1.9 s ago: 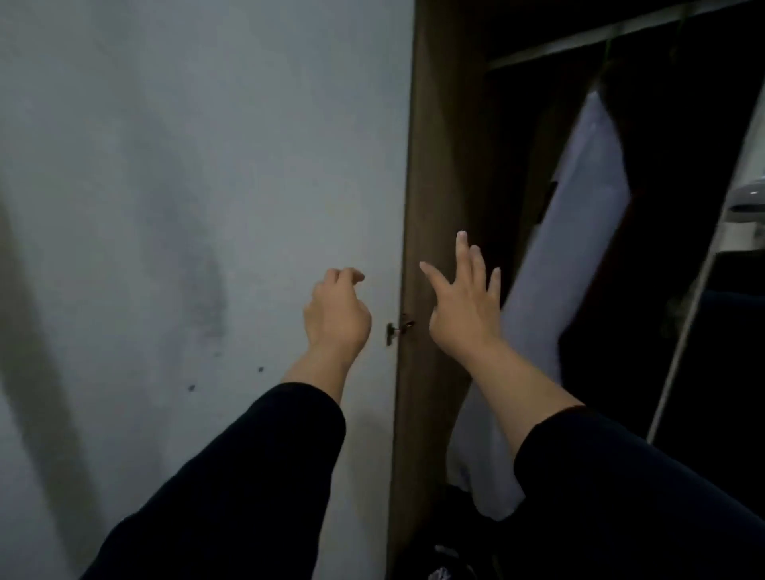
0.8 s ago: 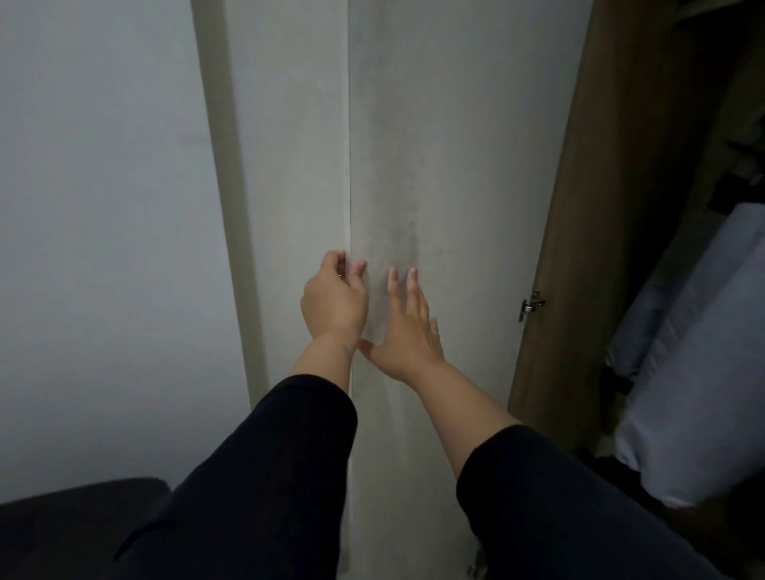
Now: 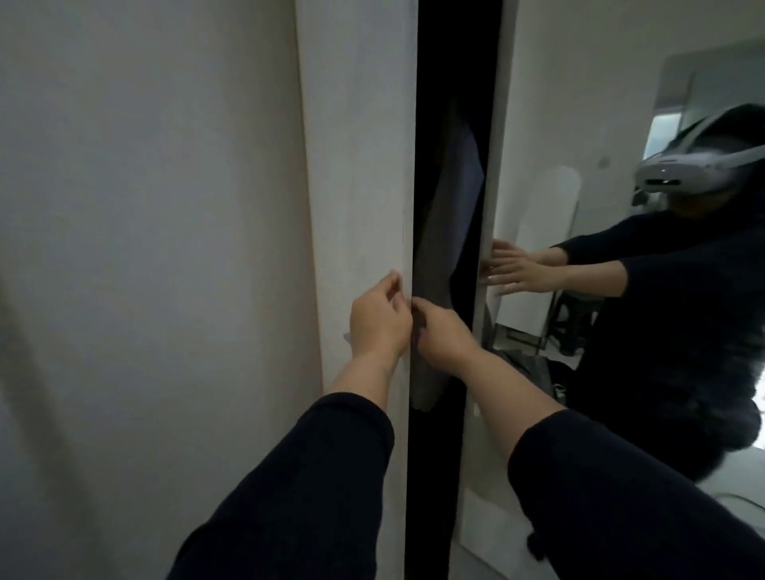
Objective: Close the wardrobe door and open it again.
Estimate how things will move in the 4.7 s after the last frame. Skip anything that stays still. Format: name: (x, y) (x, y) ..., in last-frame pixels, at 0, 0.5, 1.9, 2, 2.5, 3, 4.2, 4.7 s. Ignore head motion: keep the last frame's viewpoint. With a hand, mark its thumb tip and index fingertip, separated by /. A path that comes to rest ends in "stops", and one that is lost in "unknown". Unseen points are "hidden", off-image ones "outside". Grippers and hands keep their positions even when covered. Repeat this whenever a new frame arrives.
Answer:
white wardrobe door: (362, 263) (399, 261) (472, 367) stops
left hand: (398, 289)/(394, 268) (458, 329)/(462, 268) outside outside outside outside unknown
right hand: (416, 331)/(404, 299) (499, 291)/(501, 242) outside outside outside outside unknown

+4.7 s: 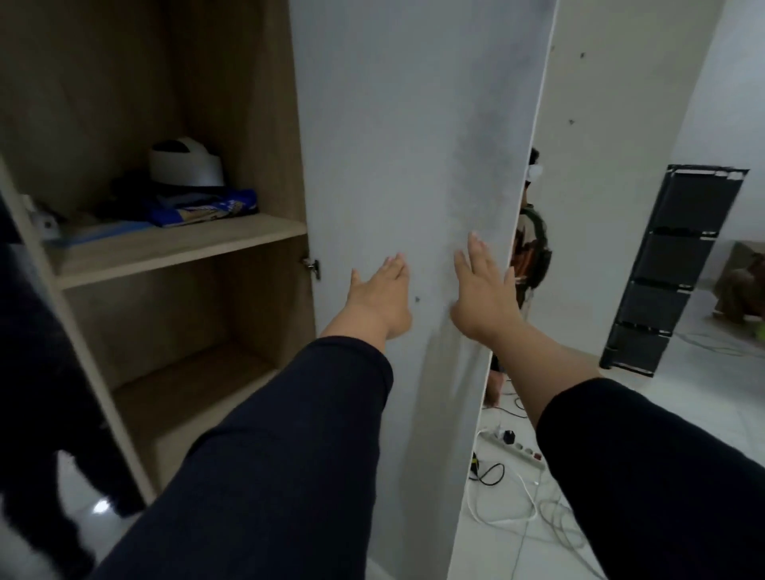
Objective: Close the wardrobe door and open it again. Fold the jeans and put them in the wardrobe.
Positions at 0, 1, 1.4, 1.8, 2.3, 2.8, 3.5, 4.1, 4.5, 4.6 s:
left hand: (397, 304)/(403, 256) outside unknown
right hand: (463, 297)/(463, 243) outside unknown

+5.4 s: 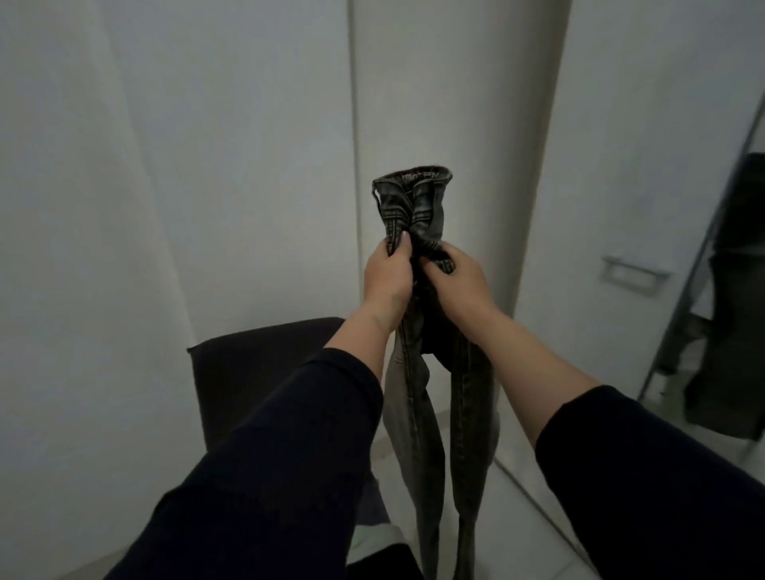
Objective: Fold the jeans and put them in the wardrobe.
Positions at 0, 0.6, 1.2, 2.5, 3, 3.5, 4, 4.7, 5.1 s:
dark grey jeans: (436, 353) (581, 371) (638, 380) (626, 412) (618, 469) (576, 406) (597, 407) (587, 393) (575, 437)
left hand: (406, 232)/(417, 239) (558, 180)/(564, 190) (555, 144)/(518, 165) (505, 249)/(503, 260) (454, 276)/(440, 288) (430, 247)/(414, 264) (457, 310)/(388, 310) (541, 216)/(529, 222) (463, 236)/(453, 249)
right hand: (423, 257)/(413, 244) (621, 233)/(637, 199) (663, 174)/(662, 168) (616, 240)/(603, 282) (584, 325)/(576, 344) (597, 235)/(625, 189) (577, 227)/(612, 175) (625, 254)/(593, 269) (547, 268)/(535, 277)

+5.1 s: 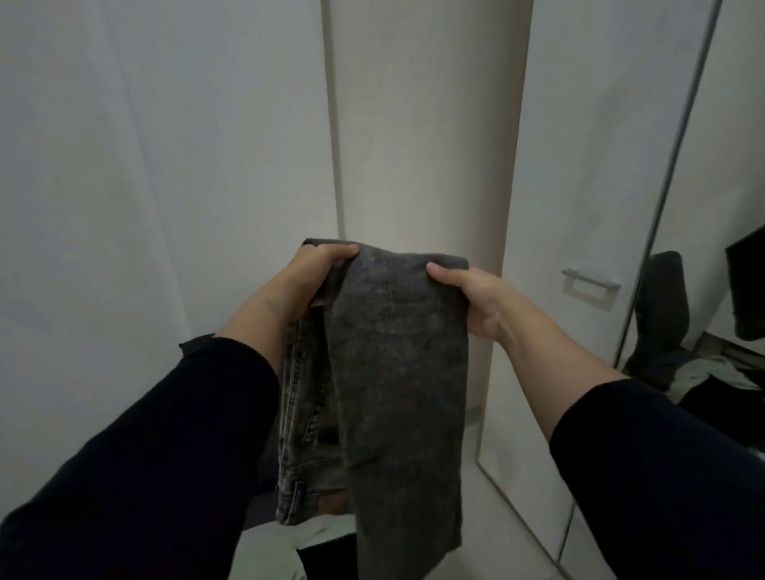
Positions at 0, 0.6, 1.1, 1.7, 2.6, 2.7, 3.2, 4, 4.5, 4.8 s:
dark grey jeans: (388, 395) (360, 388) (330, 387) (305, 509) (271, 513) (272, 516) (277, 578) outside outside (315, 546)
left hand: (358, 247)/(358, 258) (308, 292)/(299, 288) (265, 277)/(269, 276) (190, 365)/(173, 359) (218, 443)/(210, 438) (222, 451)/(219, 441) (226, 510)/(227, 536) outside outside (271, 545)/(258, 577)
right hand: (421, 274)/(417, 281) (380, 262)/(375, 260) (370, 273)/(391, 282) (337, 330)/(340, 332) (297, 413)/(295, 407) (298, 419)/(299, 415) (312, 494)/(330, 497) outside outside (365, 536)/(368, 555)

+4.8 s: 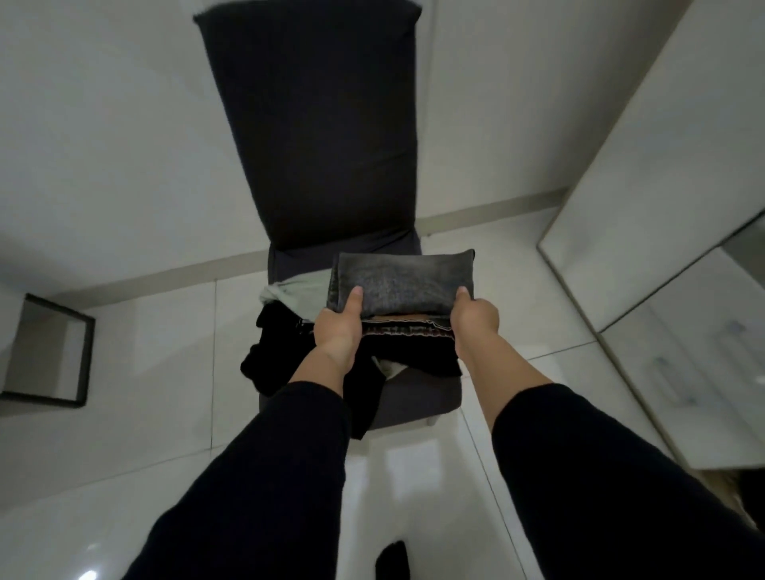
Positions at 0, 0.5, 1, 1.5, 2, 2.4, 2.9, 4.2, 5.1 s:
dark grey jeans: (404, 289) (764, 194) outside outside outside outside outside outside outside
left hand: (357, 281)/(341, 308) (675, 170)/(614, 209) outside outside outside outside outside outside outside
right hand: (465, 286)/(461, 304) outside unknown

